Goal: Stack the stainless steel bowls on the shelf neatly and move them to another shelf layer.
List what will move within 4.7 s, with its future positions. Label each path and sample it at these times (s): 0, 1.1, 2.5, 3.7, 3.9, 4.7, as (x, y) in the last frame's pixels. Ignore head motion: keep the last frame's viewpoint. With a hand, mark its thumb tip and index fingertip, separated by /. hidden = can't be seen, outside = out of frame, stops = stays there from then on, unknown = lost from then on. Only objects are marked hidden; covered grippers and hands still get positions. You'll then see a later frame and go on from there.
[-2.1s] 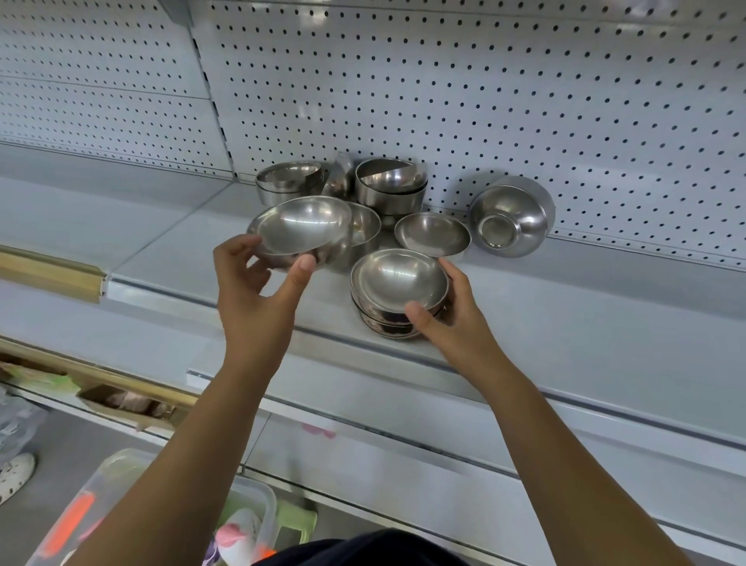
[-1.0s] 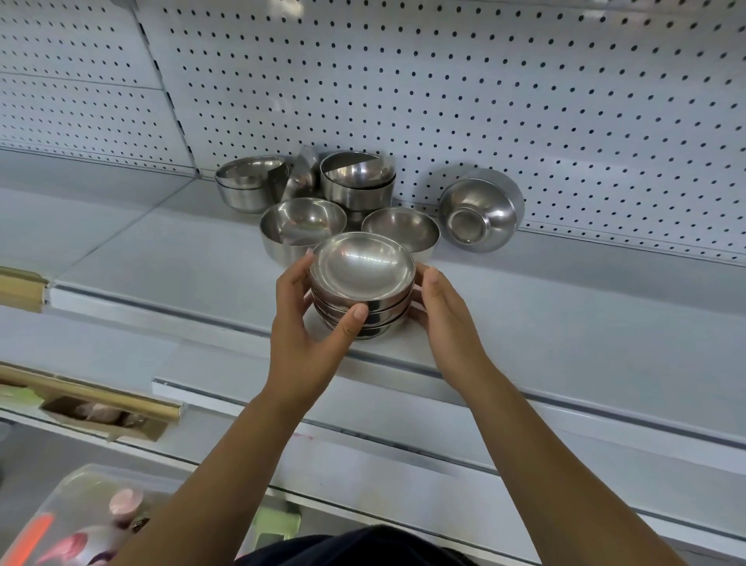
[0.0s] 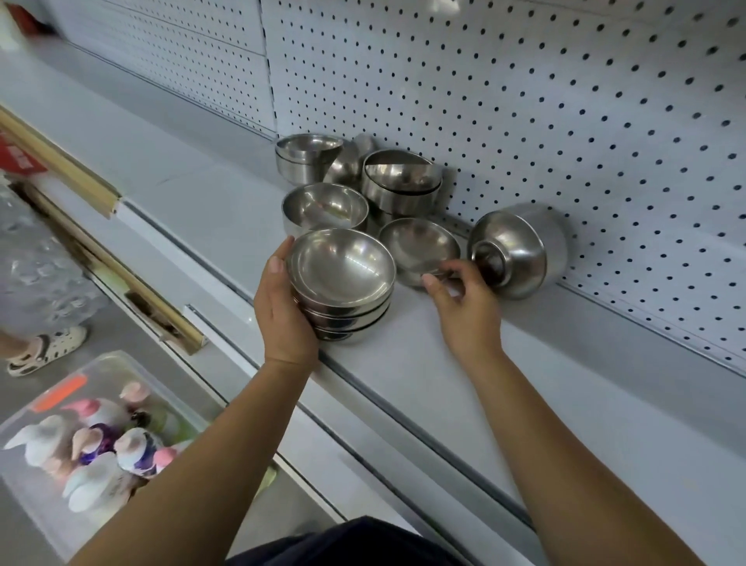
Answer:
shallow steel bowl: (418, 250) (362, 231) (346, 258) stops
shallow steel bowl: (404, 176) (404, 176) (404, 176) (406, 154) (403, 141) (352, 243)
left hand: (276, 258)/(295, 239) (281, 254)/(312, 238) (302, 267)/(303, 236) (331, 277)/(305, 232) (328, 276)/(304, 233) (326, 282)/(307, 228)
right hand: (425, 278)/(438, 271) (398, 260)/(403, 243) (403, 257)/(406, 226) (414, 164)/(427, 174) (416, 159)/(428, 171) (376, 269)/(386, 267)

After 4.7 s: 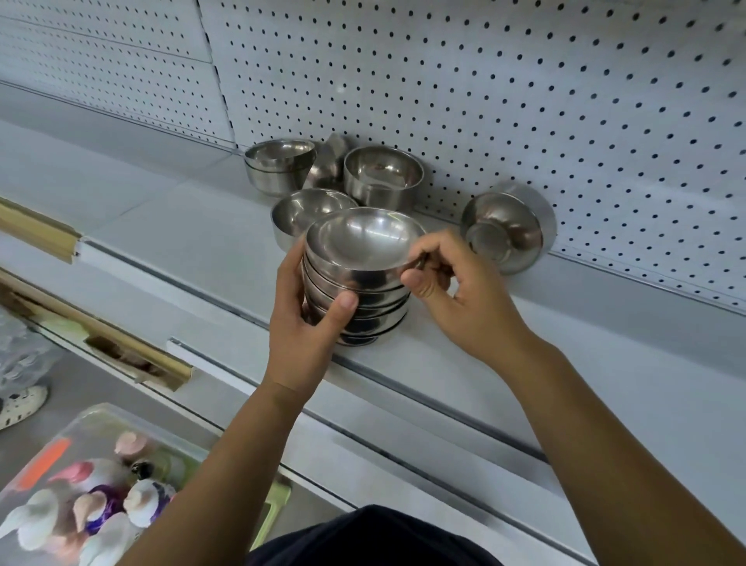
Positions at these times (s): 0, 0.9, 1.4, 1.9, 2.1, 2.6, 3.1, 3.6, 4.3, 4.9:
stack of shallow steel bowls: (362, 316) (357, 315) (357, 318) (482, 374) (625, 452) outside hidden hidden hidden hidden
shallow steel bowl: (365, 246) (362, 246) (363, 249) (530, 298) outside hidden hidden hidden hidden hidden
left hand: (353, 290)/(315, 238) (346, 291)/(302, 235) (340, 287)/(333, 214) (515, 355)/(480, 250) (728, 461)/(659, 308) unknown
right hand: (403, 269)/(408, 265) (354, 339)/(407, 275) (338, 349)/(406, 278) (476, 417)/(555, 341) (644, 521)/(738, 430) unknown

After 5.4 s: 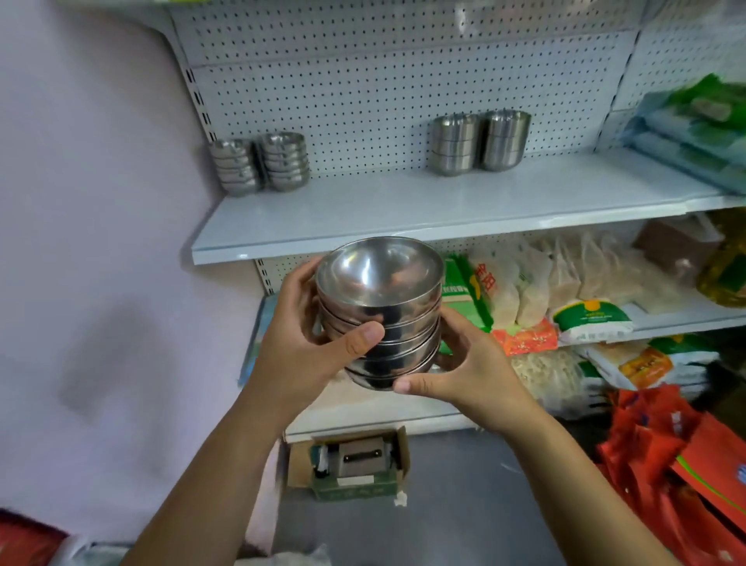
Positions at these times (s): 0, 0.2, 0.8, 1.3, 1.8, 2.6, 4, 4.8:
stack of shallow steel bowls: (385, 357) (357, 287) (357, 181) (360, 173) (358, 172) (343, 156) (336, 159) hidden
shallow steel bowl: (380, 279) (356, 227) (351, 144) (352, 147) (352, 147) (338, 135) (336, 141) hidden
left hand: (382, 332)/(333, 257) (355, 280)/(327, 225) (352, 181)/(319, 153) (352, 179)/(328, 158) (320, 171)/(317, 173) (320, 202)/(310, 216) (301, 297)/(283, 296) outside
right hand: (398, 389)/(410, 309) (372, 333)/(387, 271) (367, 225)/(369, 191) (367, 212)/(364, 186) (356, 204)/(358, 180) (332, 176)/(350, 160) (328, 275)/(319, 262) outside

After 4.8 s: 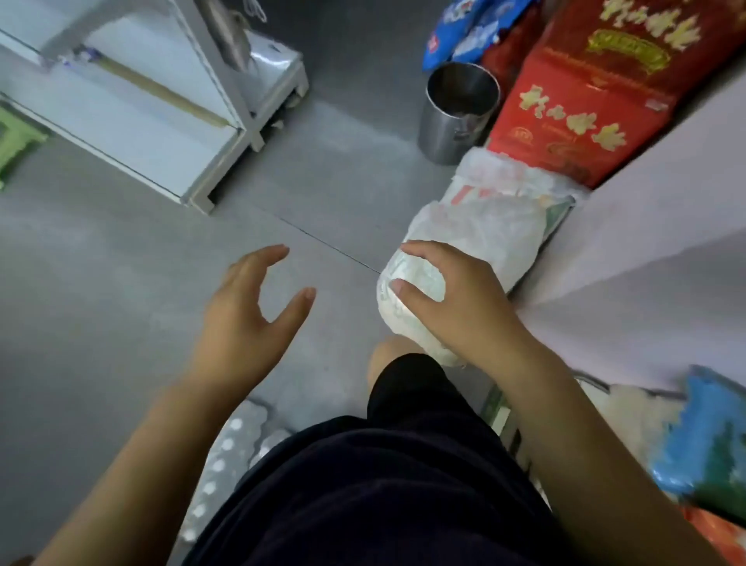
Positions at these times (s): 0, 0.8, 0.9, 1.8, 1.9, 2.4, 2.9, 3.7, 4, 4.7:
left hand: (312, 289)/(288, 248) outside outside outside outside outside outside outside outside outside
right hand: (394, 280)/(400, 243) (45, 97)/(43, 79) outside outside outside outside outside outside outside outside

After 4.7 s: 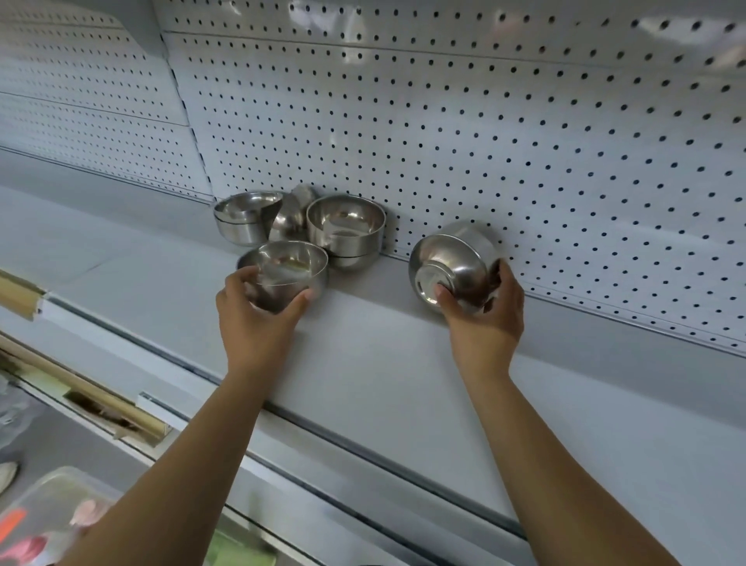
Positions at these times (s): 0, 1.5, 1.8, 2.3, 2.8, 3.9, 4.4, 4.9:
deep steel bowl: (283, 274) (345, 317) (346, 324) (355, 334) (356, 334) (314, 321) stops
deep steel bowl: (455, 268) (371, 275) (362, 282) (362, 280) (370, 281) stops
deep steel bowl: (346, 225) (346, 225) (346, 225) (346, 225) (346, 225) (346, 225) (343, 215) (359, 197)
left hand: (313, 291)/(261, 268) (354, 343)/(325, 271) (353, 342)/(326, 273) (344, 321)/(325, 271) (338, 315)/(327, 290) (331, 249)/(321, 222) (329, 231)/(315, 223) (308, 221)/(300, 197)
right hand: (439, 289)/(497, 261) (379, 325)/(408, 271) (377, 323)/(388, 288) (381, 313)/(395, 274) (364, 320)/(410, 263) (340, 333)/(415, 279) stops

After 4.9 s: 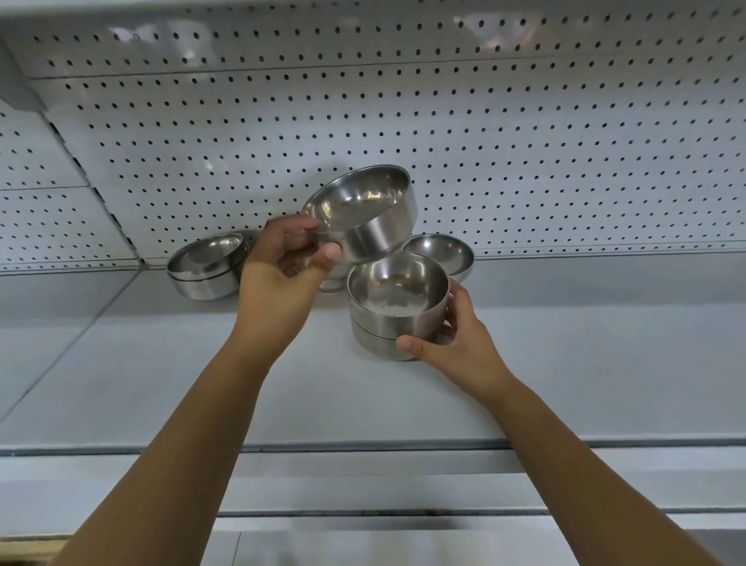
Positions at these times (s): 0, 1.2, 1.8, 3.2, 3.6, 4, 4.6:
deep steel bowl: (361, 214) (385, 280) (334, 277) stops
shallow steel bowl: (206, 257) (206, 257) (206, 257) (197, 267) (231, 328) (241, 337) (249, 335)
left hand: (334, 250)/(320, 228) (367, 325)/(330, 271) (218, 273)/(184, 265) (209, 286)/(198, 279) (247, 358)/(237, 354) (260, 368)/(250, 360) (214, 284)/(186, 280)
right hand: (397, 345)/(431, 276) (386, 357)/(413, 289) (332, 352)/(370, 280) stops

